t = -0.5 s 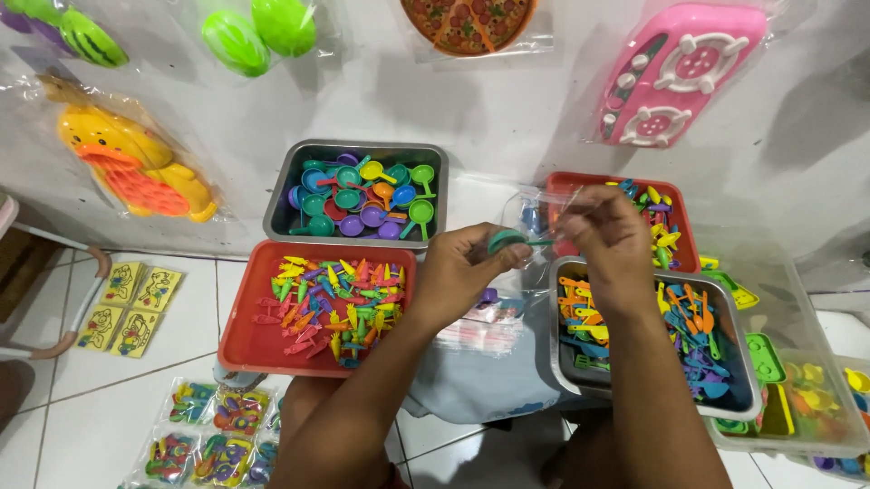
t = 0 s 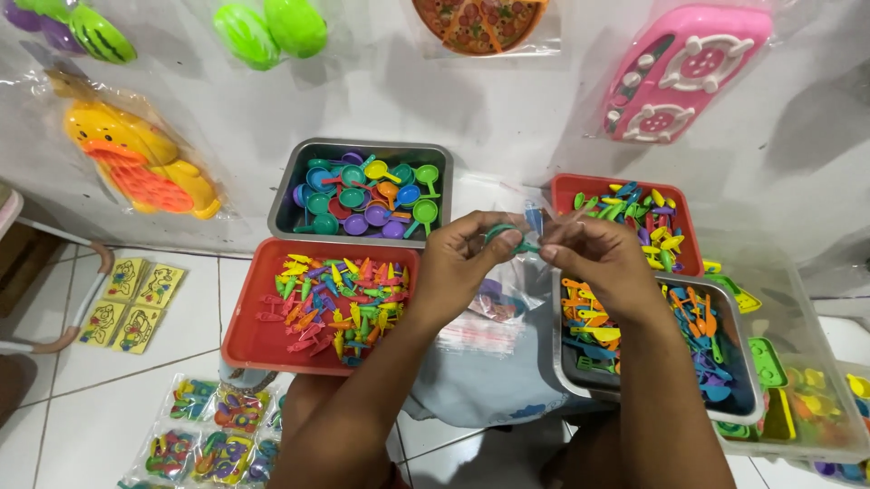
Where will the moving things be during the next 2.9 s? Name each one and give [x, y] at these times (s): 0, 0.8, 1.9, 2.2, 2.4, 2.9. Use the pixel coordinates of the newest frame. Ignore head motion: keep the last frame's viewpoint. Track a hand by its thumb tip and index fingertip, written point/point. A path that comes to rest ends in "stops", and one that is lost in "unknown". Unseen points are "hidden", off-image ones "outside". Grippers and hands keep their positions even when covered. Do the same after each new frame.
teal toy frying pan: [506, 238] [506, 257] [513, 247] [520, 241] [517, 240] [520, 234]
small clear zip bag: [546, 234] [538, 241] [549, 226] [559, 221] [554, 217] [548, 219]
left hand: [517, 239]/[517, 221] [522, 244]/[520, 225] [512, 246]/[505, 220] [521, 258]/[508, 219] [517, 250]/[507, 221] [507, 237]/[508, 214]
right hand: [546, 252]/[547, 247] [533, 262]/[537, 259] [525, 266]/[530, 249] [536, 261]/[547, 257] [534, 261]/[540, 251] [540, 269]/[547, 233]

